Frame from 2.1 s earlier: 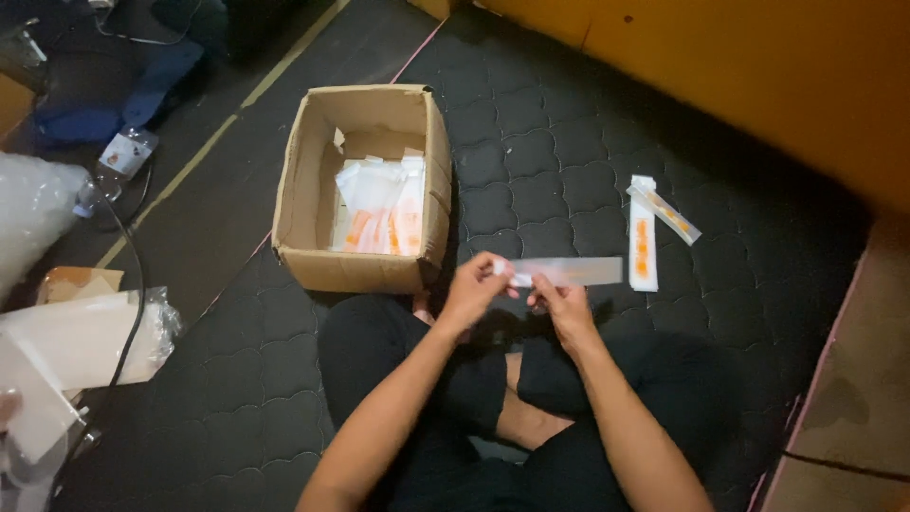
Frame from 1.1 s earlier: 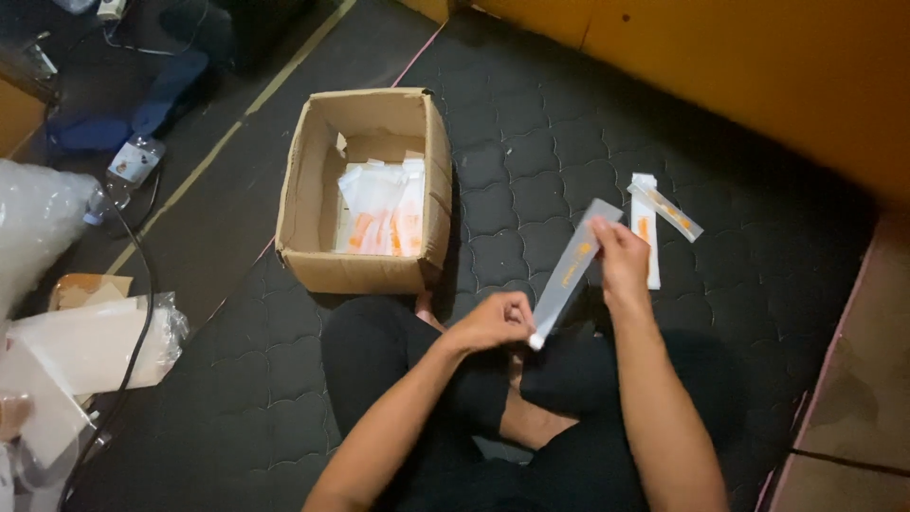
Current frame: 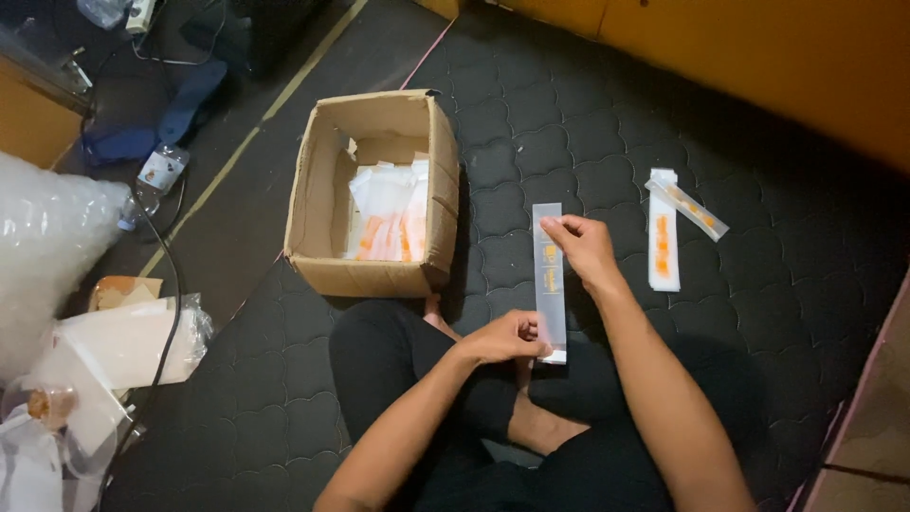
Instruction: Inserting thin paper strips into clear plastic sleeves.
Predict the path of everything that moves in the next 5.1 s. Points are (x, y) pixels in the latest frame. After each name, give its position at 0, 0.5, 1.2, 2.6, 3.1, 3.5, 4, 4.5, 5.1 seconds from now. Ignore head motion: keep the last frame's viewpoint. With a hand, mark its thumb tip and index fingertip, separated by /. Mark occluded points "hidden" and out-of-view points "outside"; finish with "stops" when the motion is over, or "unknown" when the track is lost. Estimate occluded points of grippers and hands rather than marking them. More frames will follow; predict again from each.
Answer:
clear plastic sleeve with orange print: (549, 282) (552, 284) (541, 275) (552, 276) (537, 244) (535, 242) (535, 244) (616, 213) (648, 239)
left hand: (551, 351)/(547, 345) (553, 351)/(553, 343) (524, 232)/(529, 222) (550, 212)/(542, 188) (535, 178)/(521, 160) (530, 178)/(516, 161) (530, 179)/(518, 164) (590, 158)/(587, 163) (631, 193)/(625, 202)
right hand: (541, 221)/(543, 230) (541, 226)/(541, 230) (553, 328)/(548, 351) (545, 258)/(528, 261) (535, 303)/(520, 306) (533, 300)/(519, 305) (535, 300)/(522, 306) (640, 279)/(646, 262) (653, 280)/(678, 270)

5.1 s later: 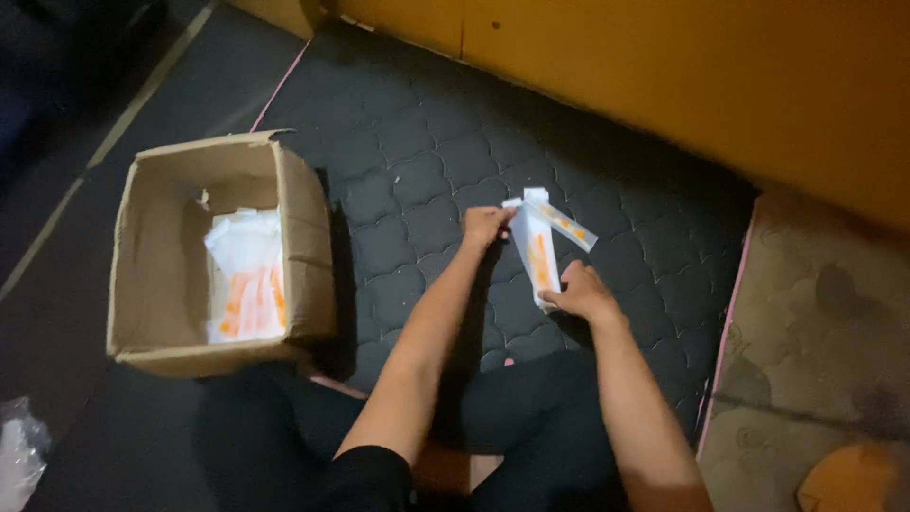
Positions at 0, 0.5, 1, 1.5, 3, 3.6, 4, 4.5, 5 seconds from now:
clear plastic sleeve with orange print: (533, 255) (542, 254) (547, 238) (541, 246) stops
narrow clear sleeve with orange print: (563, 223) (562, 210) (569, 203) (559, 205) (561, 213) stops
clear plastic sleeve with orange print: hidden hidden hidden hidden hidden (270, 257) (288, 255) (254, 248) (354, 279)
left hand: (514, 209)/(511, 218) (519, 233)/(513, 225) (527, 214)/(524, 210) (523, 215)/(526, 211) (286, 279)/(258, 259) (289, 256)/(273, 254) (280, 250)/(282, 253) (239, 240)/(250, 239) (353, 249)/(352, 274)
right hand: (541, 297)/(563, 283) (579, 234)/(586, 211) (578, 235)/(585, 223) (571, 235)/(581, 221) (299, 277)/(306, 262) (285, 263)/(293, 253) (290, 248)/(293, 247) (247, 245)/(258, 240) (339, 291)/(340, 285)

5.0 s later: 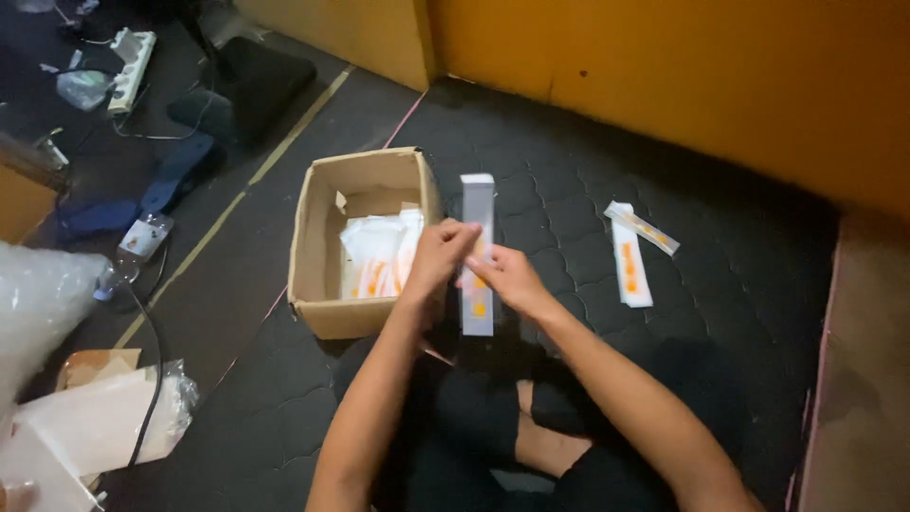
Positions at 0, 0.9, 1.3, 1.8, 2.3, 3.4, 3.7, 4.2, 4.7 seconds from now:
clear plastic sleeve with orange print: (478, 255) (533, 298) (527, 303) (528, 303) (527, 283) (538, 281) (536, 282) (535, 282) (550, 294)
left hand: (480, 229)/(476, 250) (523, 250)/(524, 261) (519, 258)/(519, 272) (524, 259)/(522, 271) (496, 250)/(498, 254) (488, 283)/(489, 284) (488, 284)/(488, 286) (489, 284)/(489, 286) (527, 347)/(527, 343)
right hand: (466, 263)/(464, 261) (527, 354)/(522, 347) (521, 358)/(517, 354) (522, 358)/(518, 354) (548, 332)/(545, 334) (593, 282)/(591, 282) (592, 284)/(590, 281) (590, 284)/(588, 282) (564, 242)/(567, 247)

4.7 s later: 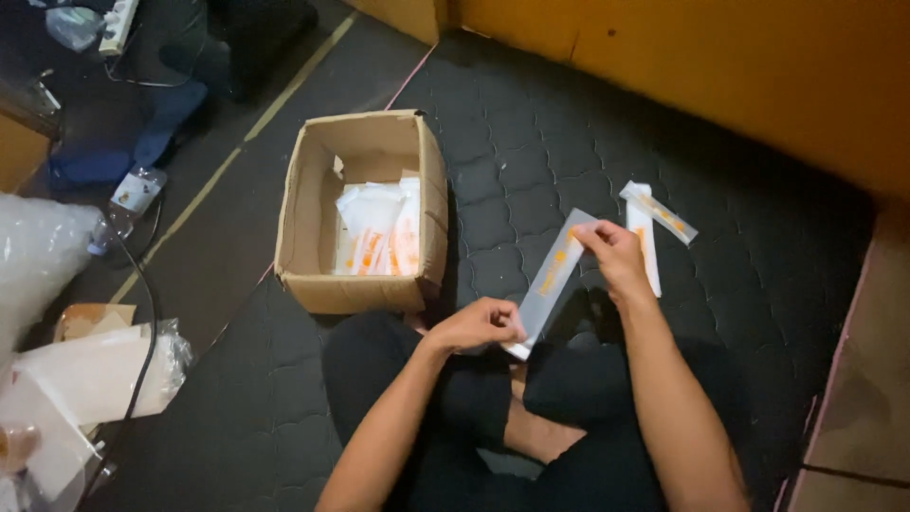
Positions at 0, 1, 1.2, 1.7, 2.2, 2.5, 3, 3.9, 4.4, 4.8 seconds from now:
clear plastic sleeve with orange print: (550, 283) (542, 306) (541, 308) (546, 304) (538, 309) (531, 284) (544, 271) (541, 271) (539, 272) (544, 266)
left hand: (521, 337)/(522, 333) (537, 369)/(533, 368) (538, 371)/(534, 369) (550, 371)/(551, 356) (511, 283)/(510, 279) (471, 251)/(471, 250) (471, 265)/(472, 267) (472, 266)/(470, 266) (468, 265)/(468, 266) (480, 283)/(477, 282)
right hand: (570, 228)/(574, 233) (541, 246)/(545, 250) (541, 247)/(545, 249) (545, 246)/(543, 249) (519, 287)/(518, 285) (541, 303)/(538, 293) (608, 276)/(611, 272) (605, 277)/(606, 272) (602, 280)/(600, 273) (598, 260)/(598, 258)

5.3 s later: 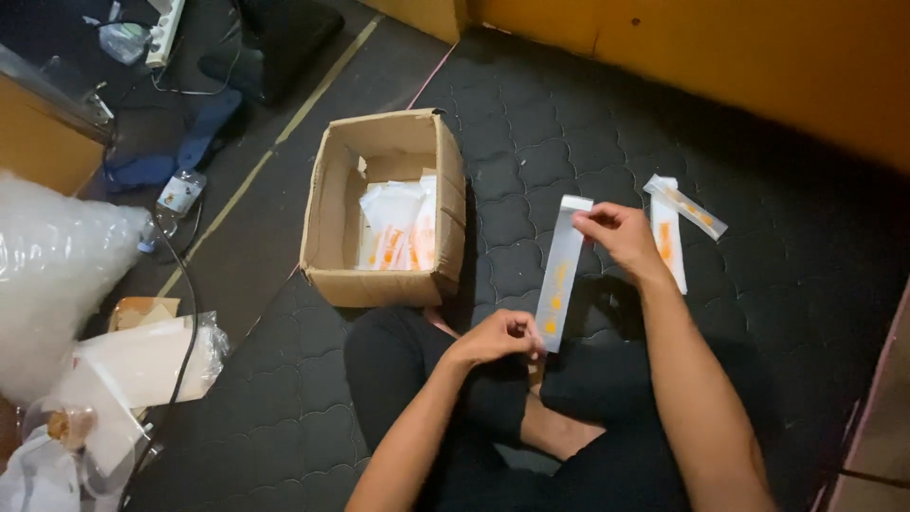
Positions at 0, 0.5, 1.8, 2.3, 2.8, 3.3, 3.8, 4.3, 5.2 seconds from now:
clear plastic sleeve with orange print: (562, 273) (558, 280) (566, 260) (541, 279) (523, 301) (528, 303) (535, 302) (543, 293) (568, 281)
left hand: (543, 350)/(544, 346) (547, 357)/(548, 353) (529, 300)/(533, 300) (525, 220)/(529, 211) (520, 231)/(522, 217) (527, 234)/(524, 213) (540, 242)/(539, 230) (545, 250)/(541, 257) (517, 233)/(515, 232)
right hand: (572, 224)/(577, 219) (561, 228)/(566, 217) (585, 238)/(594, 237) (558, 348)/(551, 341) (530, 364)/(524, 357) (532, 371)/(544, 350) (531, 313)/(525, 295) (541, 275)/(528, 278) (603, 319)/(597, 316)

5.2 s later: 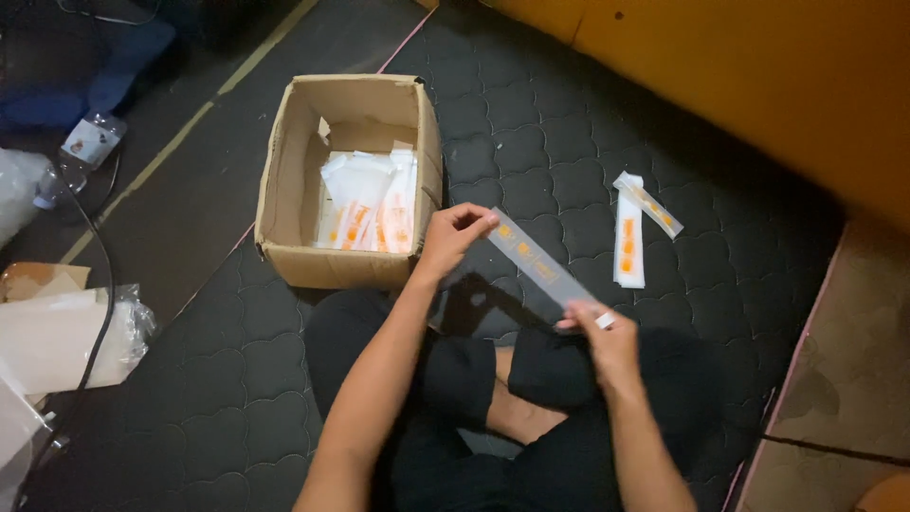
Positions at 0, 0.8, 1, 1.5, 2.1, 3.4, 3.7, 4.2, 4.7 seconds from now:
clear plastic sleeve with orange print: (546, 270) (557, 258) (559, 258) (577, 273) (553, 252) (516, 250) (523, 258) (542, 260) (545, 253)
left hand: (501, 218)/(499, 217) (488, 248)/(487, 245) (487, 248)/(485, 246) (500, 259)/(500, 254) (483, 250)/(482, 245) (506, 267)/(505, 247) (498, 276)/(511, 237) (480, 276)/(493, 234) (474, 261)/(478, 228)
right hand: (575, 308)/(568, 305) (604, 265)/(606, 263) (605, 264)/(608, 262) (526, 266)/(525, 272) (608, 251)/(608, 259) (503, 300)/(503, 270) (524, 289)/(527, 252) (541, 287)/(538, 245) (591, 277)/(593, 240)

